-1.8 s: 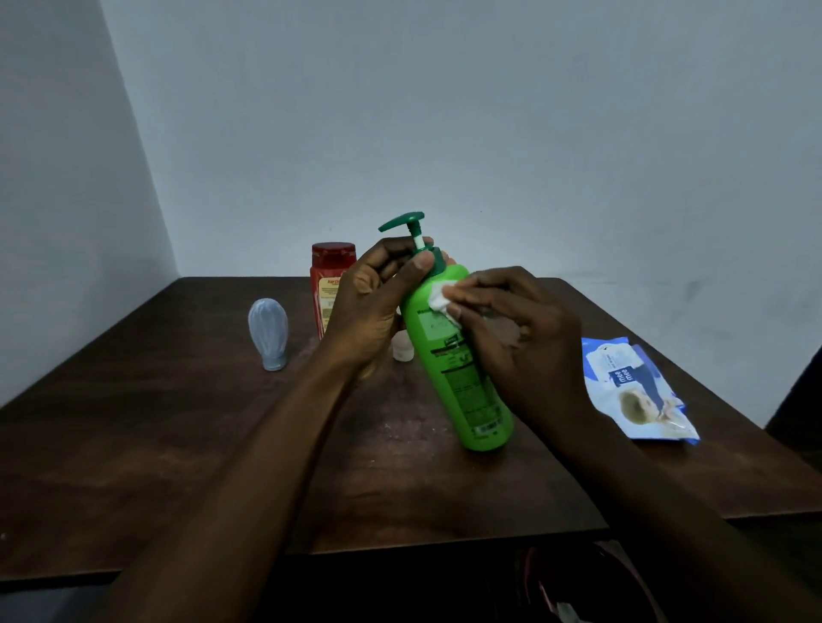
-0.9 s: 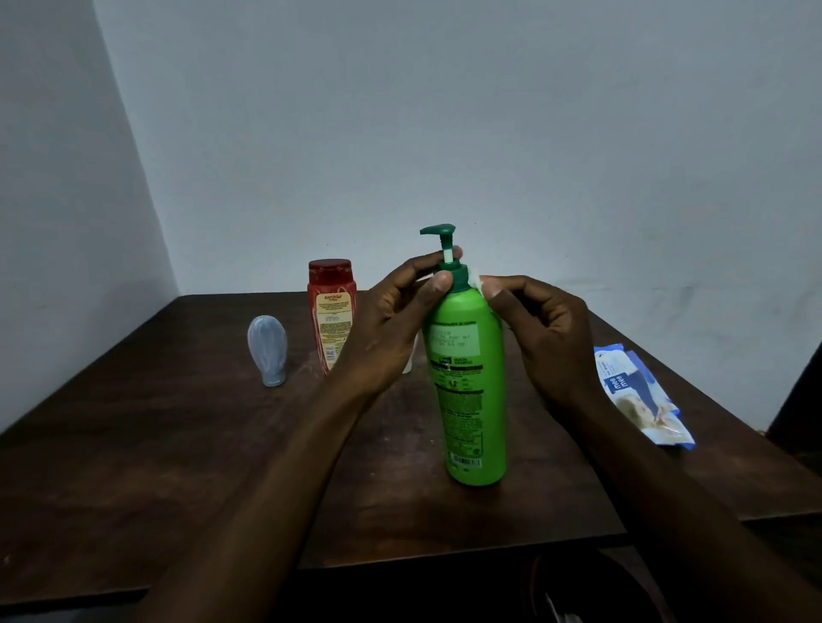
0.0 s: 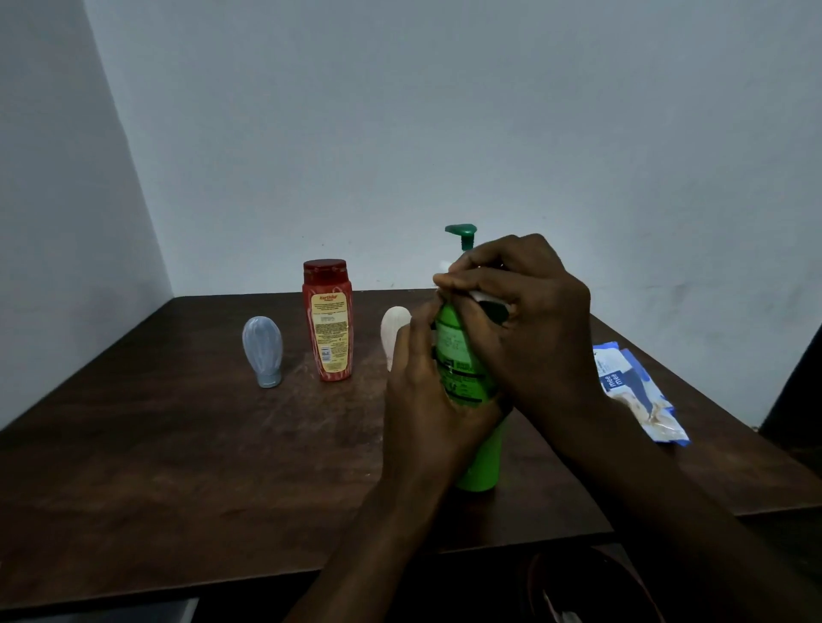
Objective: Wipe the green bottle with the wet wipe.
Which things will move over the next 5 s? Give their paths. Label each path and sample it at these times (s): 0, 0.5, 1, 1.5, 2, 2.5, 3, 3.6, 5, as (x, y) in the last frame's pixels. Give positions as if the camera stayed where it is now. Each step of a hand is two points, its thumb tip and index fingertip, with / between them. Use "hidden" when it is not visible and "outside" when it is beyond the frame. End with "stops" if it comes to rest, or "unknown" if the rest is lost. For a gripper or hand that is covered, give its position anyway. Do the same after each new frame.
white wet wipe: (444, 268) (500, 282) (491, 296) (458, 298) (498, 303) (494, 285) (479, 280) (509, 290) (511, 247)
left hand: (514, 382)/(447, 294) (523, 387)/(461, 288) (492, 390)/(476, 326) (500, 398)/(487, 337) (497, 396)/(493, 336) (497, 396)/(492, 330) (500, 401)/(491, 340) (498, 395)/(491, 325) (492, 411)/(490, 352)
right hand: (462, 285)/(450, 269) (508, 294)/(509, 282) (487, 262)/(459, 280) (514, 296)/(480, 287) (491, 336)/(494, 266) (512, 285)/(500, 269) (495, 274)/(477, 249) (488, 288)/(518, 258) (535, 230)/(490, 232)

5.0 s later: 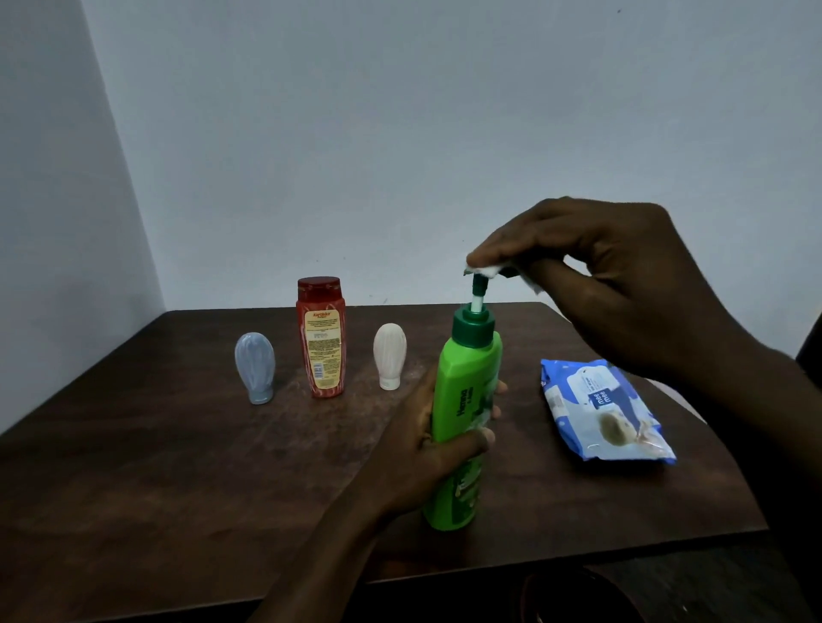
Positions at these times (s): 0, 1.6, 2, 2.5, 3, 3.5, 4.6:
green pump bottle: (464, 412) (433, 418) (430, 413) (424, 417) (416, 412) (405, 395) (400, 387)
white wet wipe: (498, 271) (523, 327) (501, 295) (478, 268) (448, 305) (404, 310) (393, 458)
left hand: (482, 429)/(480, 371) (453, 435)/(457, 382) (452, 433)/(456, 379) (451, 398)/(449, 369) (398, 361)/(468, 370) (365, 332)/(440, 349) (357, 335)/(431, 350)
right hand: (522, 255)/(478, 257) (536, 314)/(489, 310) (502, 276)/(475, 246) (492, 270)/(489, 225) (462, 303)/(459, 277) (435, 322)/(408, 307) (421, 465)/(392, 464)

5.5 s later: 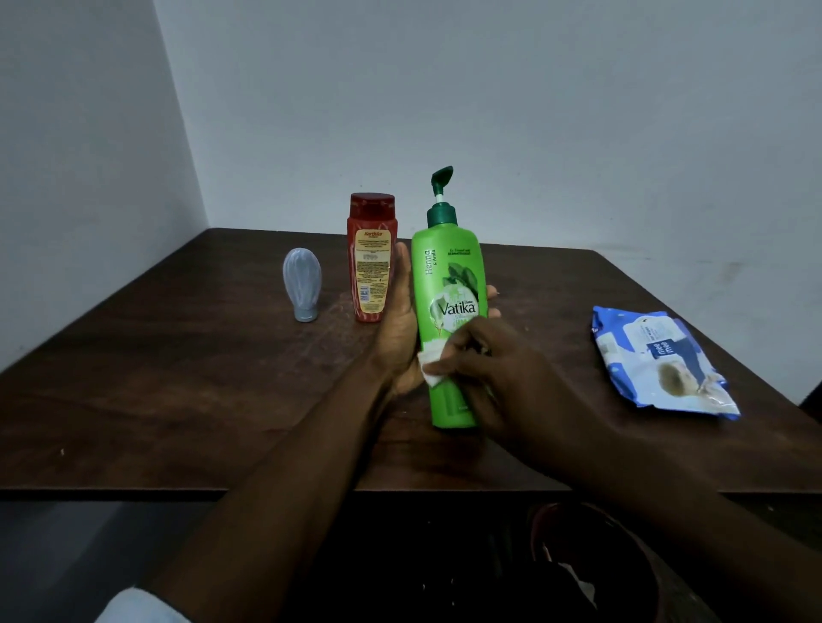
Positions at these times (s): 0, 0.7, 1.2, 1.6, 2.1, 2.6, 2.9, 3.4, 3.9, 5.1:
green pump bottle: (451, 315) (466, 287) (504, 263) (499, 263) (489, 266) (497, 272) (514, 290) (514, 296) (523, 302) (517, 251)
white wet wipe: (433, 361) (532, 353) (574, 295) (541, 329) (547, 282) (548, 367) (561, 349) (535, 340) (542, 360) (527, 302)
left hand: (407, 252)/(489, 277) (433, 220)/(502, 248) (458, 202)/(522, 215) (446, 209)/(512, 221) (446, 216)/(510, 223) (445, 210)/(514, 225) (501, 230)/(531, 259) (499, 255)/(517, 255) (491, 344)/(495, 316) (493, 298)/(493, 281)
right hand: (459, 371)/(432, 368) (542, 384)/(542, 354) (578, 336)/(596, 314) (576, 351)/(567, 329) (576, 314)/(576, 282) (563, 377)/(556, 358) (561, 350)/(558, 323) (533, 335)/(532, 314) (533, 357)/(542, 335) (525, 298)/(529, 282)

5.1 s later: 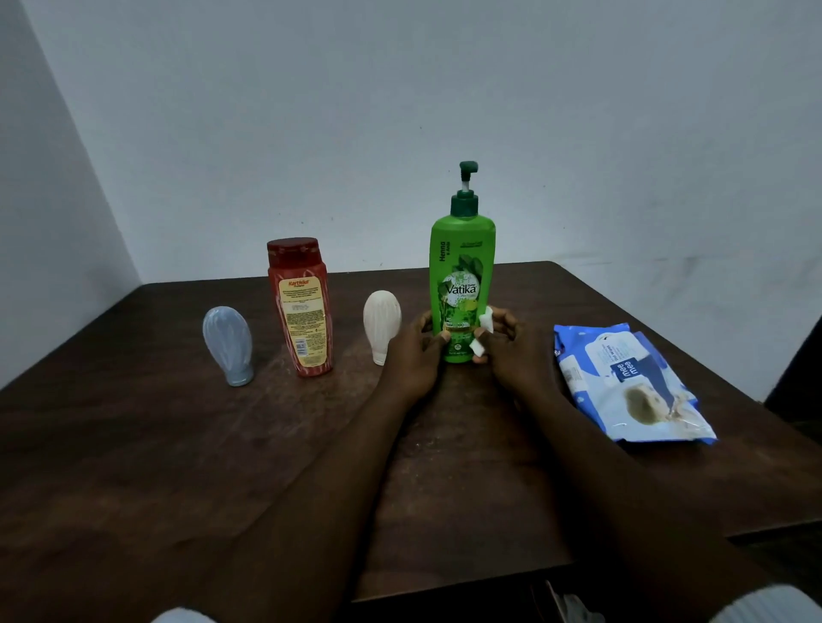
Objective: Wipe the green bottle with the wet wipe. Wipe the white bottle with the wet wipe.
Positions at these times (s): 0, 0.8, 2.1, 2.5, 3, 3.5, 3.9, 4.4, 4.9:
white wet wipe: (482, 331) (470, 329) (421, 311) (401, 302) (397, 312) (387, 353) (385, 355) (376, 348) (374, 343)
small white bottle: (381, 325) (381, 325) (368, 341) (370, 341) (367, 344) (358, 339) (360, 335) (346, 329) (347, 329)
left hand: (444, 332)/(443, 313) (390, 366)/(356, 338) (401, 373)/(380, 365) (405, 377)/(382, 368) (404, 380)/(381, 370) (399, 384)/(381, 367) (399, 384)/(382, 364) (386, 365)/(376, 354) (393, 370)/(375, 352)
right hand: (478, 327)/(481, 309) (465, 329)/(467, 310) (437, 322)/(436, 306) (415, 307)/(413, 286) (414, 316)/(408, 296) (406, 361)/(388, 342) (397, 351)/(391, 335) (390, 342)/(390, 325) (389, 339)/(381, 322)

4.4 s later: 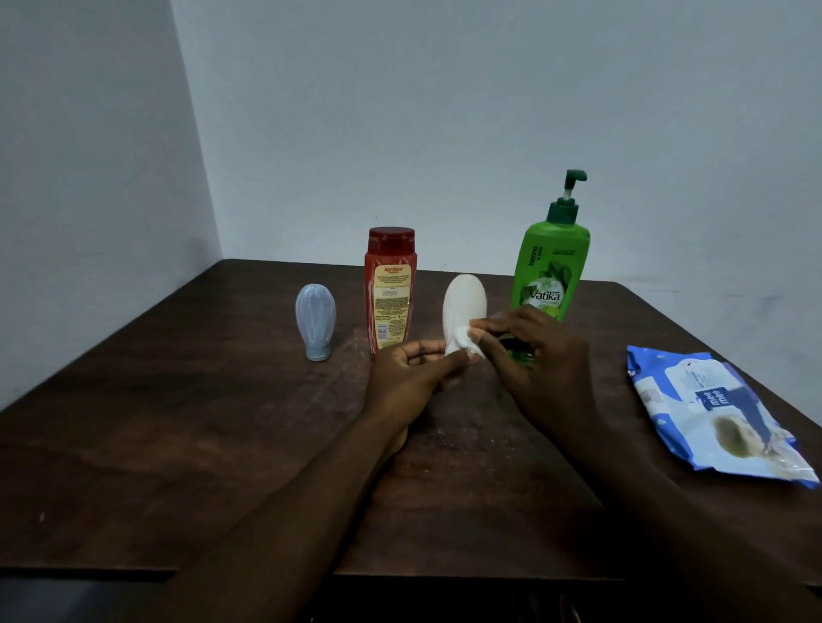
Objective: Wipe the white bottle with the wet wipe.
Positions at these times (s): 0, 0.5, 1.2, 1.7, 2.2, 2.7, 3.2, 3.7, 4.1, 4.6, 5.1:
white wet wipe: (465, 340) (462, 336) (453, 280) (448, 344) (450, 340) (474, 279) (468, 287) (462, 334) (465, 308) (487, 278) (457, 283)
left hand: (470, 359)/(457, 347) (478, 365)/(456, 346) (478, 362)/(454, 351) (469, 369)/(453, 357) (470, 367)/(456, 353) (478, 361)/(458, 348) (469, 347)/(471, 343) (453, 334)/(461, 314) (449, 331)/(468, 310) (452, 334)/(459, 304) (442, 322)/(469, 332)
right hand: (479, 336)/(481, 321) (476, 334)/(472, 317) (471, 292)/(457, 281) (482, 358)/(447, 350) (472, 347)/(448, 339) (488, 278)/(476, 268) (487, 302)/(481, 282) (480, 352)/(472, 330) (484, 317)/(474, 303) (492, 263)/(480, 253) (465, 296)/(456, 283)

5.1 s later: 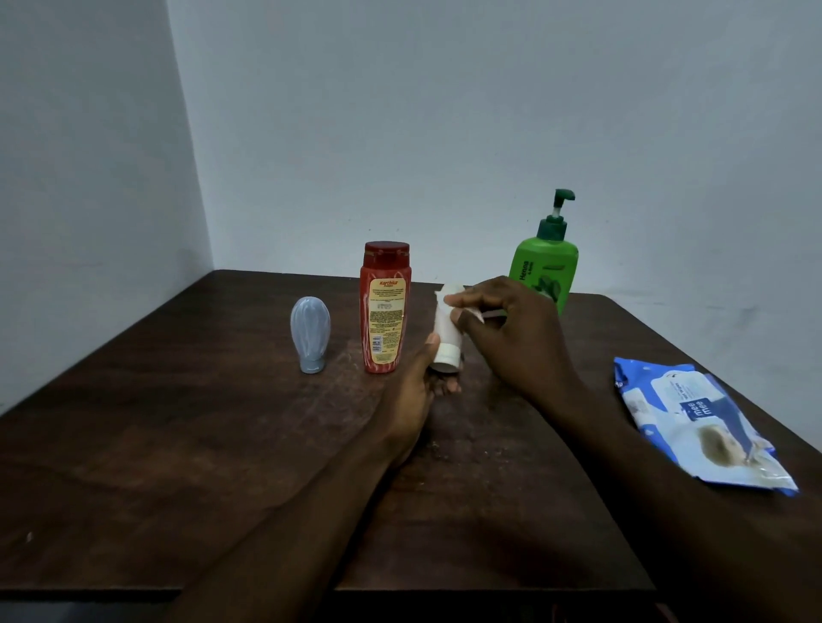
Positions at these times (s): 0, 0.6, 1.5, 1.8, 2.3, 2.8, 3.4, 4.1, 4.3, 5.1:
white wet wipe: (452, 297) (443, 345) (458, 287) (441, 331) (455, 329) (458, 286) (447, 348) (506, 327) (497, 339) (450, 318)
small white bottle: (448, 329) (448, 323) (445, 325) (436, 320) (445, 323) (451, 327) (458, 327) (466, 327) (463, 326) (451, 318)
left hand: (437, 335)/(463, 345) (425, 334)/(453, 330) (427, 325)/(455, 329) (427, 320)/(451, 325) (439, 329)/(460, 332) (452, 339)/(464, 334) (456, 351)/(465, 328) (455, 343)/(464, 314) (455, 340)/(469, 333) (450, 338)/(451, 329)
right hand: (460, 310)/(451, 296) (458, 354)/(442, 334) (478, 291)/(472, 277) (456, 336)/(451, 320) (464, 329)/(462, 313) (479, 283)/(466, 267) (452, 345)/(441, 339) (499, 306)/(483, 294) (492, 315)/(479, 303) (467, 322)/(463, 304)

